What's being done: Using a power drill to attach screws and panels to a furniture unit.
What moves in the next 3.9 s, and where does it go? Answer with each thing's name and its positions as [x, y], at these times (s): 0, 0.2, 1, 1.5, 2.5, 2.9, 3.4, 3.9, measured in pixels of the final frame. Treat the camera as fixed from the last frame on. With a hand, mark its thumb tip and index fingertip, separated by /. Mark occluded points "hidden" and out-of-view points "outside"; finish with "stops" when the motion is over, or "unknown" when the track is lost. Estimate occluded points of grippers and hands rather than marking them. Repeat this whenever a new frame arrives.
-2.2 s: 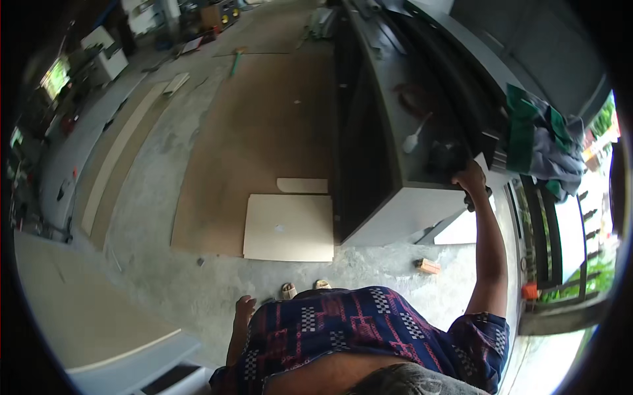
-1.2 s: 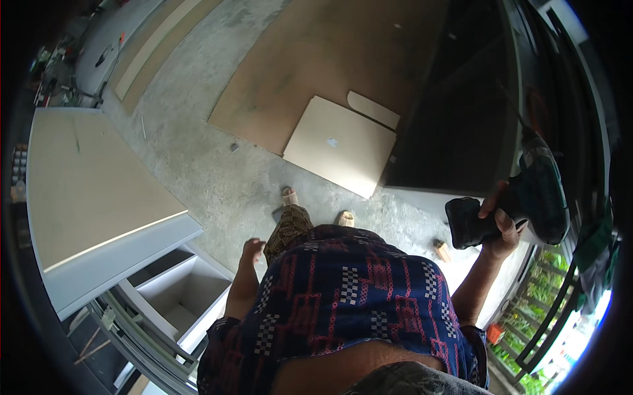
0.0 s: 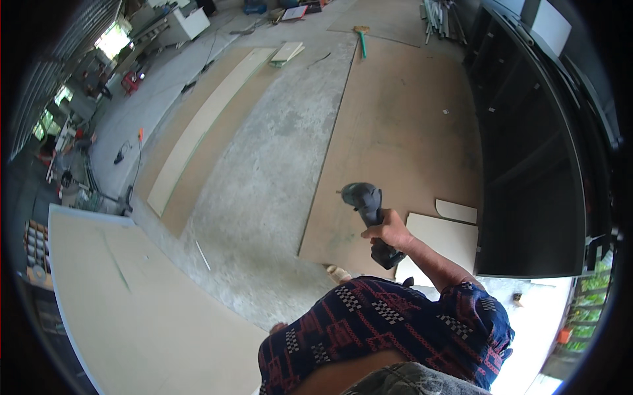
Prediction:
teal and black cordless drill: [371, 212] [355, 210] [364, 183] [368, 150] [440, 104] [459, 78] [485, 73] [509, 79]
left hand: [277, 315]/[275, 311] [259, 292]/[256, 290] [222, 185]/[224, 188] [236, 197]/[232, 195] [388, 109]/[401, 114] [429, 87]/[449, 89] [449, 73]/[466, 84] [468, 71]/[487, 88]
right hand: [364, 232]/[370, 226] [349, 229]/[355, 223] [345, 191]/[351, 196] [349, 156]/[356, 161] [425, 100]/[429, 105] [444, 73]/[447, 77] [469, 62]/[474, 67] [496, 68]/[501, 73]

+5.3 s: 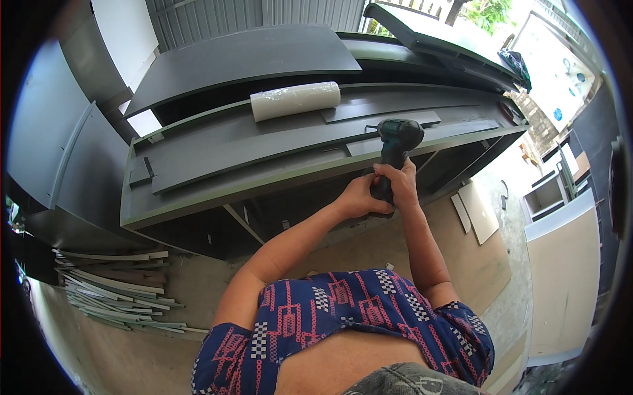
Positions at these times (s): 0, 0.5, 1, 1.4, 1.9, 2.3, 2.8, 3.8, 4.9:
teal and black cordless drill: [396, 151] [393, 153] [369, 163] [357, 171] [355, 176] [345, 194] [315, 174] [312, 190] [346, 169]
left hand: [390, 211]/[381, 184] [387, 211]/[379, 184] [373, 229]/[363, 201] [366, 234]/[354, 207] [364, 242]/[353, 214] [356, 259]/[344, 229] [339, 240]/[321, 210] [340, 252]/[322, 222] [375, 236]/[354, 209]
right hand: [378, 165]/[384, 159] [375, 167]/[382, 160] [352, 185]/[358, 174] [342, 194]/[347, 184] [339, 202]/[344, 190] [329, 222]/[334, 209] [303, 207]/[307, 193] [302, 220]/[304, 203] [340, 205]/[338, 175]

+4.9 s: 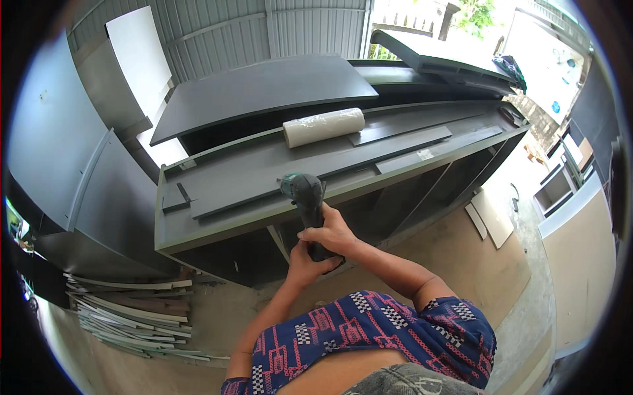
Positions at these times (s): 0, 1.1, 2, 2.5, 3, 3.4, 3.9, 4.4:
teal and black cordless drill: [309, 205] [296, 218] [281, 220] [281, 221] [280, 224] [266, 235] [256, 235] [258, 239]
left hand: [338, 258]/[323, 238] [321, 270]/[307, 245] [309, 269]/[297, 249] [308, 271]/[295, 250] [306, 276]/[292, 253] [301, 281]/[283, 258] [294, 278]/[278, 262] [296, 282]/[281, 266]
right hand: [304, 233]/[303, 211] [288, 244]/[291, 230] [276, 243]/[280, 230] [275, 245]/[279, 231] [271, 251]/[275, 239] [263, 262]/[264, 246] [256, 262]/[256, 247] [259, 266]/[259, 251]

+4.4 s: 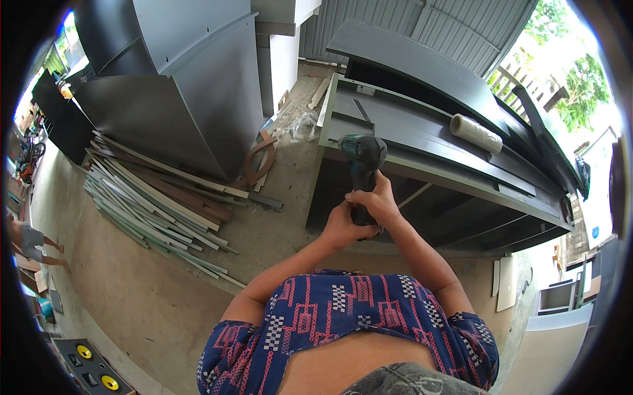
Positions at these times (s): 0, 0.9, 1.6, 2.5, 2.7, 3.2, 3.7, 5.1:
teal and black cordless drill: [364, 169] [377, 164] [434, 176] [428, 179] [429, 180] [447, 178] [463, 179] [411, 133]
left hand: [377, 230]/[364, 208] [386, 223]/[375, 200] [423, 229]/[418, 205] [418, 232]/[414, 209] [418, 232]/[413, 211] [438, 226]/[432, 207] [445, 224]/[441, 204] [393, 195]/[396, 162]
right hand: [352, 195]/[357, 181] [366, 187]/[370, 171] [418, 189]/[425, 180] [413, 191]/[421, 185] [414, 191]/[423, 185] [433, 189]/[440, 180] [448, 185]/[456, 180] [394, 151]/[400, 141]

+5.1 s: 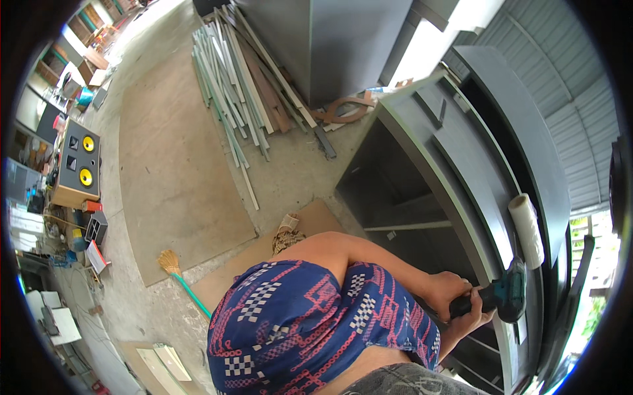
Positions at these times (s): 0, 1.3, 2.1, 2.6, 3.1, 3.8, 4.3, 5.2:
teal and black cordless drill: [497, 294] [240, 5] [239, 29] [240, 33] [257, 23] [263, 19] [255, 22] [255, 16]
left hand: [438, 318]/[466, 294] [222, 44]/[230, 25] [220, 66]/[228, 43] [217, 70]/[229, 43] [231, 59]/[242, 38] [232, 51]/[244, 34] [228, 56]/[237, 38] [225, 48]/[237, 26]
right hand: [476, 293]/[485, 288] [219, 13]/[227, 6] [220, 36]/[223, 34] [218, 41]/[225, 36] [235, 28]/[240, 25] [243, 25]/[249, 22] [236, 29]/[239, 26] [238, 22]/[243, 20]

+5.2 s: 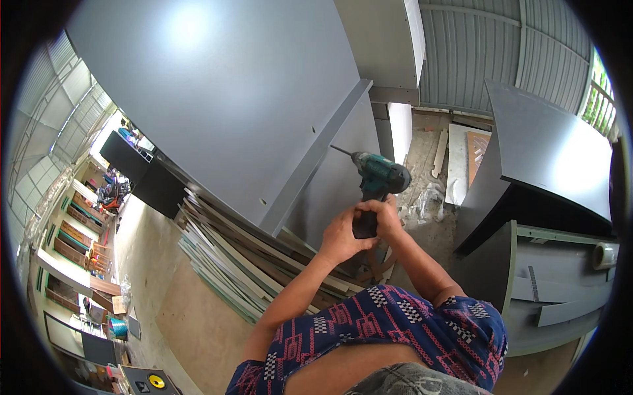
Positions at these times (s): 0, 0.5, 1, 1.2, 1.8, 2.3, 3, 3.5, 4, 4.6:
teal and black cordless drill: [377, 186] [385, 156] [381, 155] [380, 155] [389, 137] [400, 117] [419, 143] [395, 192] [405, 204] [409, 206]
left hand: [375, 240]/[356, 208] [326, 236]/[312, 207] [317, 236]/[304, 211] [314, 234]/[303, 210] [308, 229]/[302, 216] [318, 230]/[313, 218] [356, 221]/[347, 208] [414, 227]/[376, 190] [424, 231]/[391, 193] [427, 256]/[389, 208]
right hand: [364, 204]/[365, 198] [370, 164]/[376, 163] [365, 164]/[371, 160] [365, 164]/[371, 161] [376, 144]/[379, 142] [389, 118]/[392, 119] [407, 151]/[409, 147] [389, 216]/[384, 199] [397, 230]/[393, 210] [398, 232]/[396, 219]

